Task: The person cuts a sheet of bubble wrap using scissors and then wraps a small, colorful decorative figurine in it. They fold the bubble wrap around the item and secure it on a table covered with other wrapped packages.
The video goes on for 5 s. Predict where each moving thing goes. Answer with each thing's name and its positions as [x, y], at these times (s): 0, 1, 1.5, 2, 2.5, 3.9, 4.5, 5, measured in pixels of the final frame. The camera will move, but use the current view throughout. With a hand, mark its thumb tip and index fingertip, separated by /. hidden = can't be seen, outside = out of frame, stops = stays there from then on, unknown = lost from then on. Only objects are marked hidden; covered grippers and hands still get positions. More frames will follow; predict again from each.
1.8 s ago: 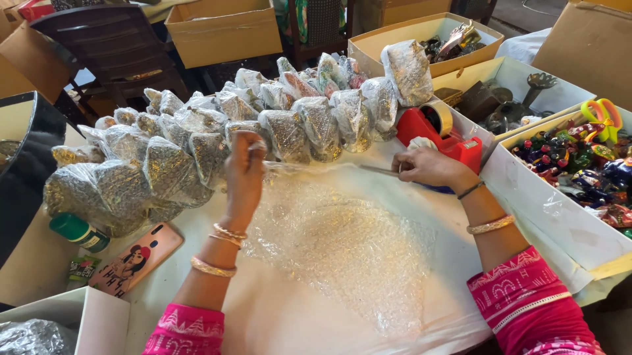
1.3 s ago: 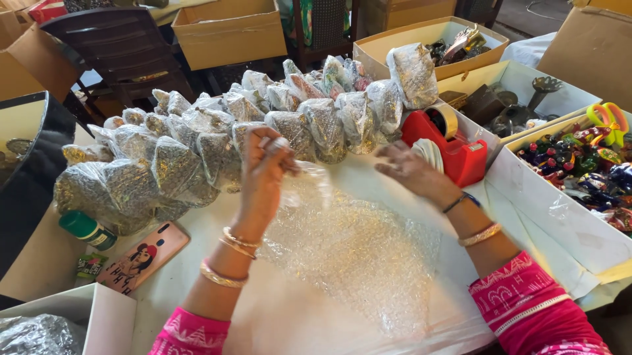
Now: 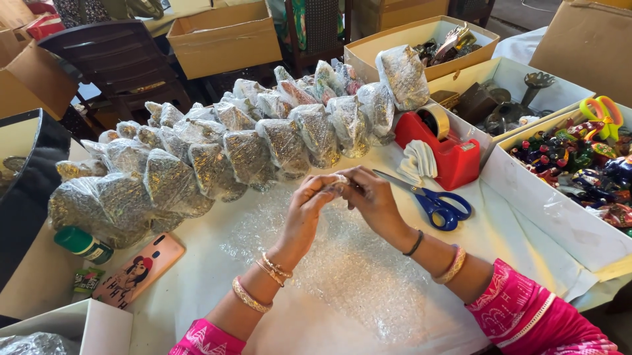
clear bubble wrap sheet: [341, 254] [341, 254] [341, 254] [329, 257] [326, 242] [315, 231] [335, 248] [343, 228]
thin bubble wrap strip: [340, 183] [370, 177] outside hidden hidden hidden hidden hidden
left hand: [329, 189]/[338, 181] [342, 222]/[335, 203] [352, 227]/[350, 196] [322, 198]/[318, 192] [313, 232]/[304, 196] [288, 225]/[282, 196] [353, 222]/[345, 192] [355, 223]/[348, 195]
right hand: [336, 189]/[336, 176] [389, 160]/[382, 150] outside [627, 353]/[616, 329] unknown

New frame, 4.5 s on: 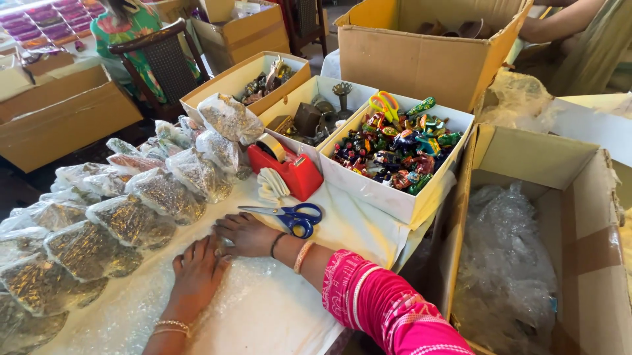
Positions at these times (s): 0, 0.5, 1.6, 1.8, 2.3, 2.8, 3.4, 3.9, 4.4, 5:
clear bubble wrap sheet: [212, 294] [211, 274] stops
long-tailed green bird figurine: hidden hidden hidden hidden hidden [420, 127] [415, 112] [379, 137] [376, 142] [376, 142]
dark blue figurine: hidden hidden [429, 115] [409, 135] [400, 147] [400, 147] [400, 147] hidden hidden hidden
right hand: [222, 257]/[217, 226] [244, 166]/[243, 145] [424, 98]/[413, 108] [402, 115]/[393, 126] [410, 136]/[417, 126] [421, 108]/[422, 99] [425, 86]/[429, 77] [392, 89]/[386, 97] [411, 121]/[417, 114] [408, 119]/[420, 116]

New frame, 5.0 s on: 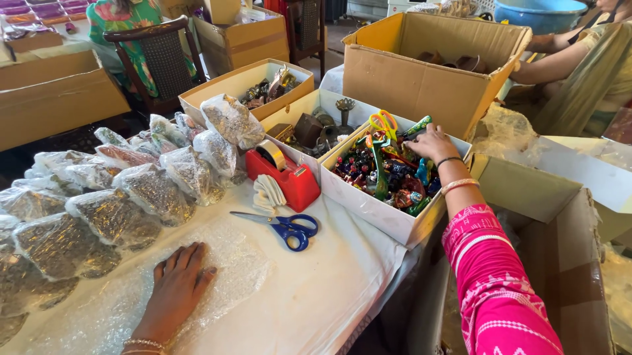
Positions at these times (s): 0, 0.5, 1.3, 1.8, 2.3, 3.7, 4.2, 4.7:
teal camel figurine with red saddle: [423, 172] [423, 172] [423, 172] [418, 143] [429, 126] [157, 228] [175, 269] [162, 272]
white wiping cloth: [268, 193] [268, 193] [268, 193] [268, 193] [268, 193] [268, 193] [270, 192] [115, 257]
green speckled peacock figurine: [418, 126] [416, 126] [399, 111] [399, 111] [399, 111] [399, 111] [399, 111] hidden
left hand: [212, 273]/[201, 246] [210, 273]/[199, 246] [211, 273]/[200, 246] [211, 274]/[200, 247] [213, 270]/[202, 244] [146, 237]/[151, 232] [159, 271]/[159, 268] [130, 241]/[157, 252]
right hand: [404, 143]/[415, 141] [402, 133]/[420, 141] [426, 111]/[424, 123] [428, 119]/[423, 117] [446, 99]/[440, 94] [196, 175]/[195, 173] [266, 190]/[266, 186] [165, 289]/[142, 260]

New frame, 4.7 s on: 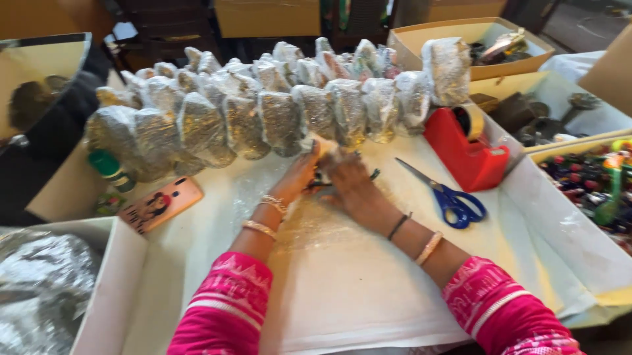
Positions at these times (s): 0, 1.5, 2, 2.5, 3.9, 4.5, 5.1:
teal camel figurine with red saddle: [331, 181] [346, 165] [331, 135] [337, 153] [320, 155] [314, 156] [328, 158]
white wiping cloth: [326, 150] [376, 144] [369, 155] [342, 111] [333, 162] [343, 159] [342, 192]
left hand: [320, 144]/[328, 163] [332, 135]/[339, 136] [331, 121]/[333, 123] [339, 122]/[339, 120] [297, 118]/[310, 130] [279, 113]/[294, 121] [286, 128]/[293, 128]
right hand: [330, 195]/[327, 164] [340, 186]/[357, 148] [360, 164]/[361, 152] [345, 154]/[347, 130] [338, 195]/[318, 186] [346, 173]/[345, 183] [337, 185]/[348, 157]

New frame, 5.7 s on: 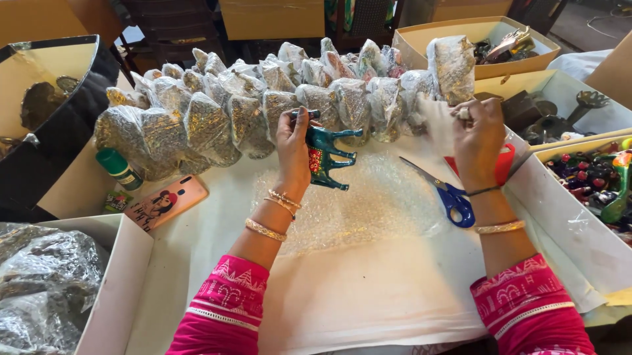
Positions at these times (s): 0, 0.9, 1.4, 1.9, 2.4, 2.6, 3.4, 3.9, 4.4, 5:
clear bubble wrap sheet: [344, 210] [344, 210] [344, 210] [344, 210] [331, 191] [357, 195] [365, 194] [363, 193] [359, 198] [364, 192]
teal camel figurine with red saddle: [322, 156] [344, 184] [345, 176] [340, 193] [341, 183] [339, 181] [344, 184] stops
white wiping cloth: [439, 120] [435, 141] stops
left hand: [300, 111]/[305, 116] [333, 141]/[331, 144] [315, 139]/[311, 142] [305, 183]/[303, 184] [287, 170]/[278, 165] [308, 144]/[300, 141] [322, 142]/[318, 130] [321, 149]/[320, 127] [290, 136]/[300, 125] [320, 136]/[319, 131]
right hand: [455, 120]/[459, 118] [370, 154]/[367, 145] [357, 171]/[366, 137] [354, 181]/[355, 157] [351, 202]/[349, 166] [349, 199]/[349, 168] [386, 175]/[387, 152] [350, 205]/[349, 164] [360, 202]/[350, 161] [360, 200]/[354, 159]

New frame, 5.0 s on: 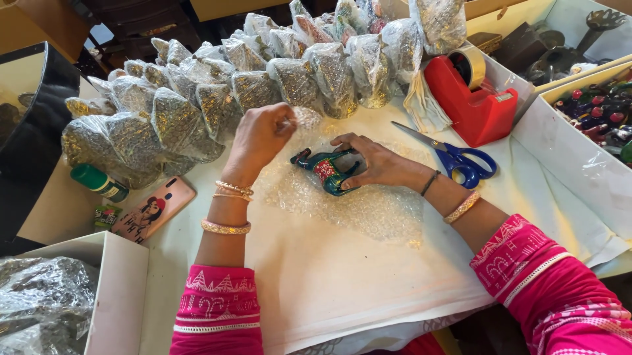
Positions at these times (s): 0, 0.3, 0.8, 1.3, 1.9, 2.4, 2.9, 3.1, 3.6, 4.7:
clear bubble wrap sheet: [336, 189] [345, 195] [349, 198] [348, 198] [342, 183] [336, 182] [322, 183] [328, 181] [334, 176] [332, 177]
teal camel figurine with red saddle: [327, 170] [331, 172] [338, 176] [337, 178] [334, 175] [333, 180] [333, 180] [337, 177] stops
left hand: [291, 124]/[289, 119] [323, 156]/[326, 150] [317, 162]/[333, 159] [330, 174]/[334, 161] [336, 175]/[329, 163] [336, 178]/[333, 163] [334, 174]/[333, 166] [328, 165]/[329, 160] [335, 167]/[338, 146] [327, 161]/[332, 149]
right hand: [345, 188]/[333, 144] [342, 190]/[337, 125] [347, 190]/[344, 170] [344, 181]/[348, 168] [366, 221]/[372, 214] [334, 173]/[341, 160] [342, 180]/[343, 170] [330, 170]/[331, 154] [342, 160]/[346, 144] [343, 161]/[340, 154]

